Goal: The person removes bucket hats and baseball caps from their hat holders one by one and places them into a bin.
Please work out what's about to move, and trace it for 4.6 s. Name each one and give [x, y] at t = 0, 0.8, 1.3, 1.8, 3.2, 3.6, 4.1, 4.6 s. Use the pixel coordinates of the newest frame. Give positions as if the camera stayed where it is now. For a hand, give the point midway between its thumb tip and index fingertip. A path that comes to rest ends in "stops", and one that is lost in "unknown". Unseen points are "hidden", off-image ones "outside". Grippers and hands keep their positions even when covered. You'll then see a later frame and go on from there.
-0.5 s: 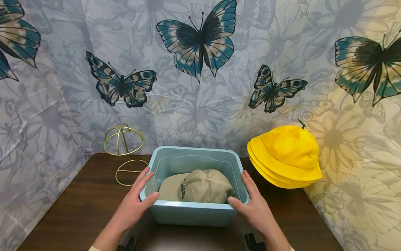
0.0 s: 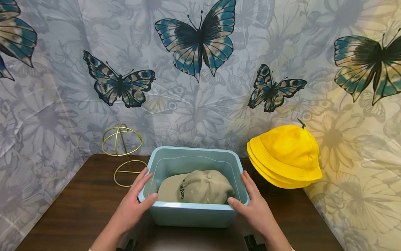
yellow bucket hat with green sprout: [288, 151] [288, 151] [288, 151] [288, 151] [289, 154] [295, 148] [301, 142] [299, 130]

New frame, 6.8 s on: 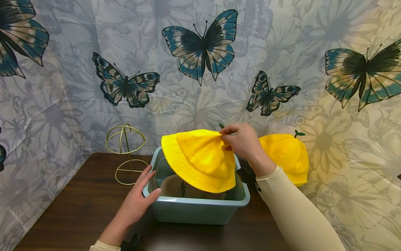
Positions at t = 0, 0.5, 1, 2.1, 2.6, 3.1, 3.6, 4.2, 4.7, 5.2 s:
yellow bucket hat with green sprout: [200, 159] [203, 168] [200, 171] [193, 180] stops
right hand: [226, 137] [229, 147] [223, 151] [204, 166] [204, 165] [215, 163] [252, 159] [297, 153] [305, 144] [300, 140]

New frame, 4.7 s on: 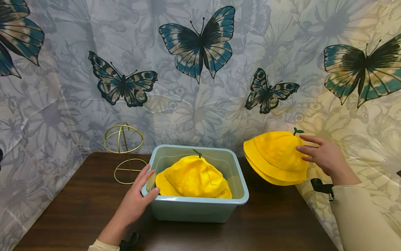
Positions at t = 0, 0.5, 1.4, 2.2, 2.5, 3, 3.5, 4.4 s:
yellow bucket hat with green sprout: [278, 155] [278, 155] [278, 155] [275, 153] [275, 153] [276, 154] [281, 150] [295, 127]
right hand: [304, 141] [299, 138] [295, 135] [293, 137] [294, 138] [296, 139] [304, 134] [324, 106]

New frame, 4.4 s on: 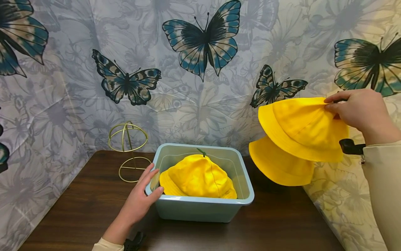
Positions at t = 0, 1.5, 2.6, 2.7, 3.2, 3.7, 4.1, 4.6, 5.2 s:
yellow bucket hat with green sprout: [305, 128] [217, 142] [204, 163] [204, 164] [201, 167] [198, 170] [197, 173] [197, 176] [197, 177]
right hand: [334, 105] [238, 114] [225, 139] [226, 141] [220, 145] [212, 149] [211, 153] [206, 158] [208, 163]

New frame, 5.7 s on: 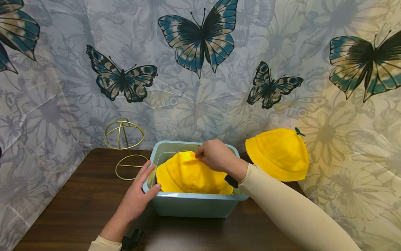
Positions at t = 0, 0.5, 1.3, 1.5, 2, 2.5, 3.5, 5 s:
right hand: [202, 159] [196, 158] [199, 158] [199, 158] [219, 156] [275, 154] [312, 138] [297, 135]

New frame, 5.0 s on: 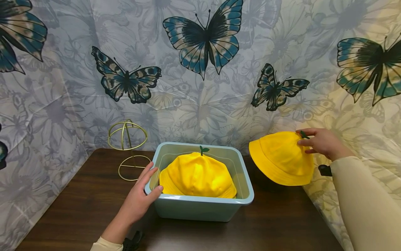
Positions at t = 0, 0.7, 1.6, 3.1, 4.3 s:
yellow bucket hat with green sprout: [283, 158] [284, 158] [287, 162] [295, 162] [287, 160]
right hand: [302, 138] [304, 139] [307, 141] [313, 133] [300, 133]

